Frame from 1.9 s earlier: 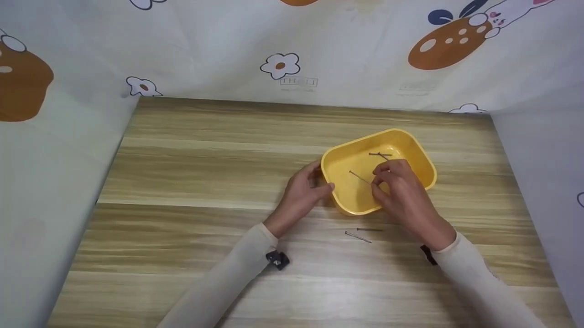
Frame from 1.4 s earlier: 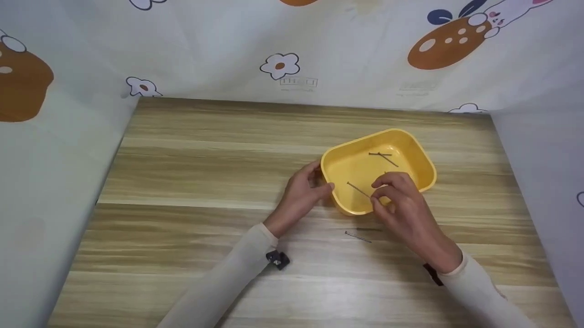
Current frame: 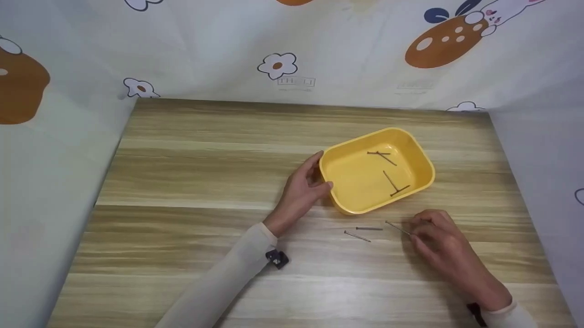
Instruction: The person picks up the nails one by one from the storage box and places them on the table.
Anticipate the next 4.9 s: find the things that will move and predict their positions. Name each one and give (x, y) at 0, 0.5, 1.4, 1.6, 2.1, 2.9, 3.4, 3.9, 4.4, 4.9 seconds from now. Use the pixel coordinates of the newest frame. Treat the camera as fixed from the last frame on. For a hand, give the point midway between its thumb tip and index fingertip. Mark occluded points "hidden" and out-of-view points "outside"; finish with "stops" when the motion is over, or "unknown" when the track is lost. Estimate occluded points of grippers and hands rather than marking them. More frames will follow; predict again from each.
right hand: (407, 240) (410, 238) (404, 237) (404, 237) (417, 226) (415, 195) (409, 188) (401, 186) (397, 184) (397, 181)

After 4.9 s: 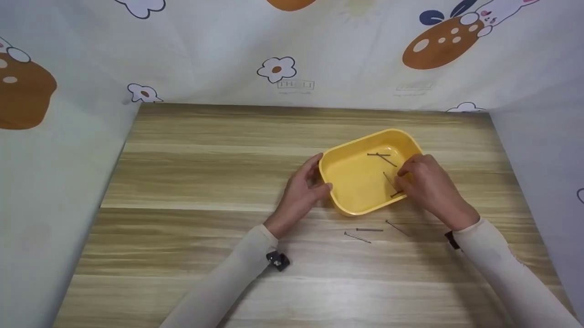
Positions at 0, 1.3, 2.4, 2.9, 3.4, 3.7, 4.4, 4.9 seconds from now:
thin metal nail: (391, 182) (391, 182) (392, 177) (385, 175) (371, 191) (366, 199) (352, 220) (351, 229)
right hand: (397, 182) (399, 189) (395, 187) (389, 186) (378, 200) (374, 208) (359, 225) (357, 233)

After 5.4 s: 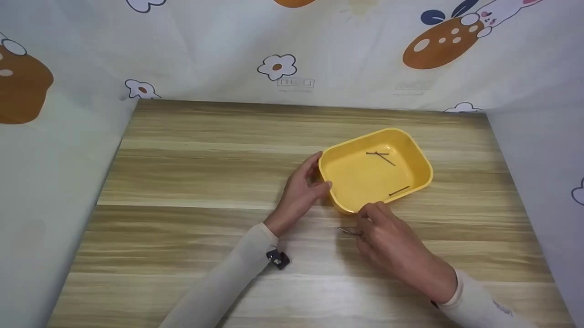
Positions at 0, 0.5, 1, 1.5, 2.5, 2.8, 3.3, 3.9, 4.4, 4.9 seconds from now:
thin metal nail: (349, 232) (349, 236) (349, 240) (349, 243) stops
right hand: (358, 237) (356, 241) (356, 243) (354, 246) (350, 243) (350, 242) (350, 243) (370, 226) (374, 219) (381, 206)

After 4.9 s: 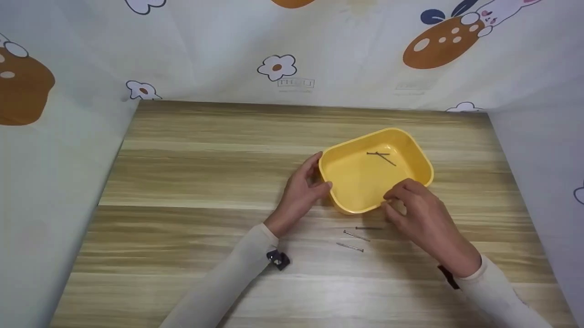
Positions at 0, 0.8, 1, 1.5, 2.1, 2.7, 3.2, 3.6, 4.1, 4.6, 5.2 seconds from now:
right hand: (382, 206) (389, 186) (389, 183) (390, 179) (390, 173) (390, 169) (390, 167) (389, 167) (392, 170) stops

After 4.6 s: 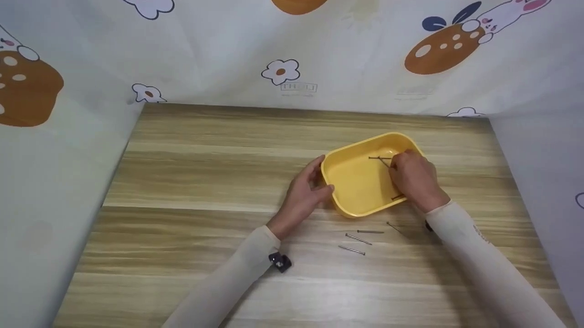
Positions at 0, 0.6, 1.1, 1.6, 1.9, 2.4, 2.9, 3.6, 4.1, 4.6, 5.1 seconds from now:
thin metal nail: (387, 165) (387, 166) (385, 170) (384, 176) (381, 181) (378, 188) (373, 195) (368, 207) (366, 216) (363, 223) (359, 231)
right hand: (390, 173) (394, 175) (390, 180) (388, 186) (387, 190) (384, 197) (379, 205) (375, 217) (372, 226) (369, 232) (368, 241)

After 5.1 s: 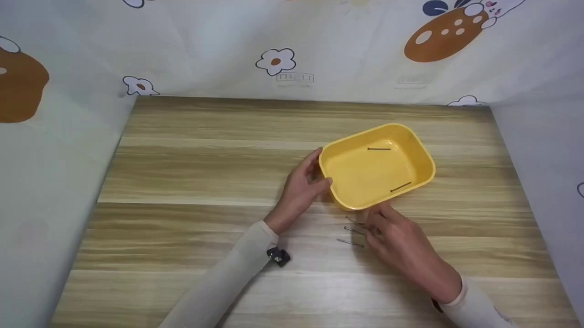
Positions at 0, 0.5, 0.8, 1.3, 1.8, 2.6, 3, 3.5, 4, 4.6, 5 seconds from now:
thin metal nail: (358, 224) (355, 230) (353, 233) (351, 238) stops
right hand: (366, 234) (361, 238) (356, 237) (354, 239) (353, 242) (355, 237) (366, 229) (374, 218) (381, 209) (385, 198) (390, 189)

